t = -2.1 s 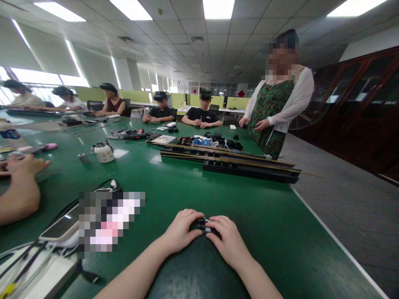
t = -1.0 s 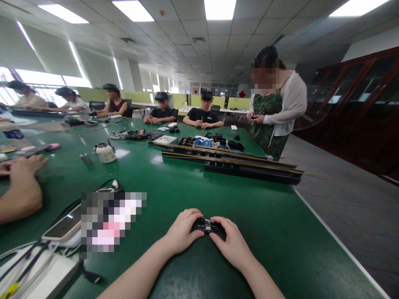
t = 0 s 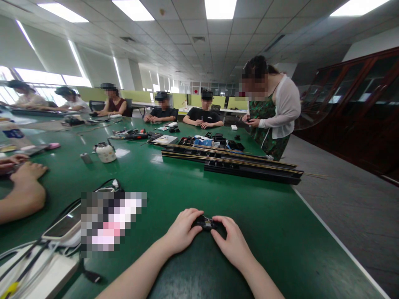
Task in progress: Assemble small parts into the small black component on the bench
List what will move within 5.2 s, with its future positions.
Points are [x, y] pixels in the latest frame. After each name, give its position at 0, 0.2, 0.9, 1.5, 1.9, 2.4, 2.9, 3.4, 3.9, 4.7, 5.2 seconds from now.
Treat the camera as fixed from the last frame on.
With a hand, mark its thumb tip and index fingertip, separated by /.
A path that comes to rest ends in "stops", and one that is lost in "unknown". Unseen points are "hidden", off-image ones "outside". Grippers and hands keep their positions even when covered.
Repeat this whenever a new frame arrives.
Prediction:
small grey metal part: [208, 223] [208, 224] [207, 225] [208, 227] [208, 226] [212, 223] [217, 218] [221, 214] [226, 211] stops
right hand: [215, 230]/[212, 220] [216, 229]/[212, 220] [213, 231]/[210, 222] [209, 235]/[207, 229] [210, 234]/[207, 229] [213, 229]/[210, 222] [217, 221]/[216, 217] [221, 217]/[222, 212] [228, 212]/[227, 208] stops

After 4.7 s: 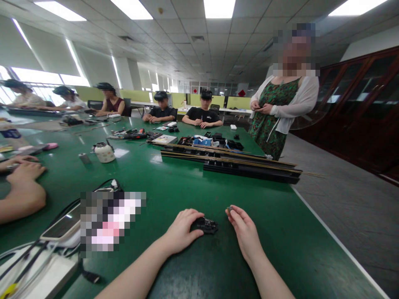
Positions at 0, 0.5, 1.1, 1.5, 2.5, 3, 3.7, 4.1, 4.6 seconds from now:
small grey metal part: [229, 209] [229, 209] [226, 211] [214, 219] [208, 224] [208, 223] [208, 223] [209, 225] [211, 223]
right hand: [232, 210]/[230, 207] [232, 210]/[230, 207] [227, 212]/[227, 207] [217, 222]/[216, 215] [214, 234]/[210, 217] [214, 229]/[211, 216] [213, 230]/[210, 217] [211, 233]/[207, 226] [213, 230]/[210, 224]

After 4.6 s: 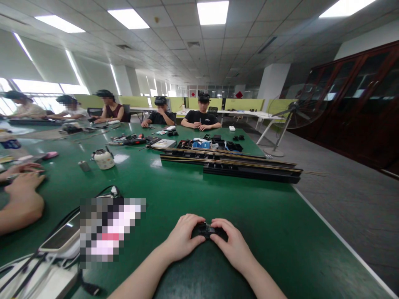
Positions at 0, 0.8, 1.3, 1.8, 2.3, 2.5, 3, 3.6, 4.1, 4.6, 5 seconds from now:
small grey metal part: [211, 228] [222, 216] [227, 214] [232, 211] [236, 210] [237, 210] [235, 210] [218, 219] [210, 230] stops
right hand: [213, 235]/[210, 229] [221, 221]/[223, 215] [229, 215]/[229, 209] [234, 213]/[233, 209] [238, 211]/[238, 209] [238, 211]/[238, 210] [237, 210]/[236, 208] [218, 223]/[218, 216] [211, 239]/[207, 230] [214, 242]/[209, 228] [216, 237]/[212, 222]

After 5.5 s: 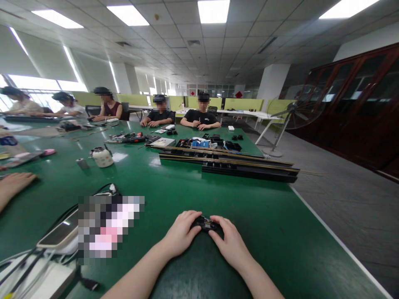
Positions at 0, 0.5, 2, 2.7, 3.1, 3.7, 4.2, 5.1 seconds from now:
small grey metal part: [208, 224] [208, 223] [207, 225] [207, 225] [207, 227] [208, 227] [213, 222] [219, 214]
left hand: [198, 228]/[203, 215] [197, 226]/[204, 216] [200, 230]/[204, 216] [200, 231]/[204, 217] [200, 235]/[203, 217] stops
right hand: [212, 231]/[209, 219] [213, 230]/[210, 219] [213, 231]/[209, 219] [211, 234]/[207, 222] [210, 235]/[207, 228] [210, 235]/[207, 230] [214, 227]/[212, 221] [219, 217]/[220, 211]

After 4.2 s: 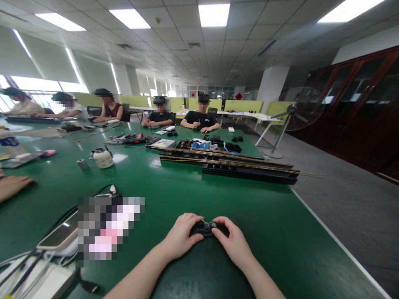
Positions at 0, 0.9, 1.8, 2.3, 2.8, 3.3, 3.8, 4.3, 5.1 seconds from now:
small grey metal part: [213, 224] [220, 216] [223, 215] [224, 214] [224, 214] [224, 213] [223, 213] [223, 213] [215, 219]
right hand: [214, 229]/[212, 223] [220, 219]/[220, 213] [225, 215]/[224, 212] [225, 214]/[225, 211] [226, 214]/[225, 211] [225, 214]/[225, 210] [225, 214]/[224, 210] [225, 214]/[225, 211] [216, 222]/[215, 216]

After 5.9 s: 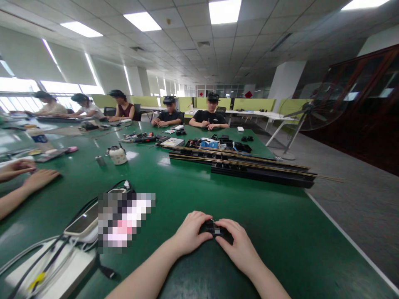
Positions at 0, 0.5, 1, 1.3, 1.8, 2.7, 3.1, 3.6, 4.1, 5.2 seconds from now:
right hand: [219, 238]/[214, 225] [220, 237]/[219, 216] [224, 237]/[220, 215] [229, 237]/[222, 215] [229, 236]/[222, 216] [230, 236]/[220, 220] stops

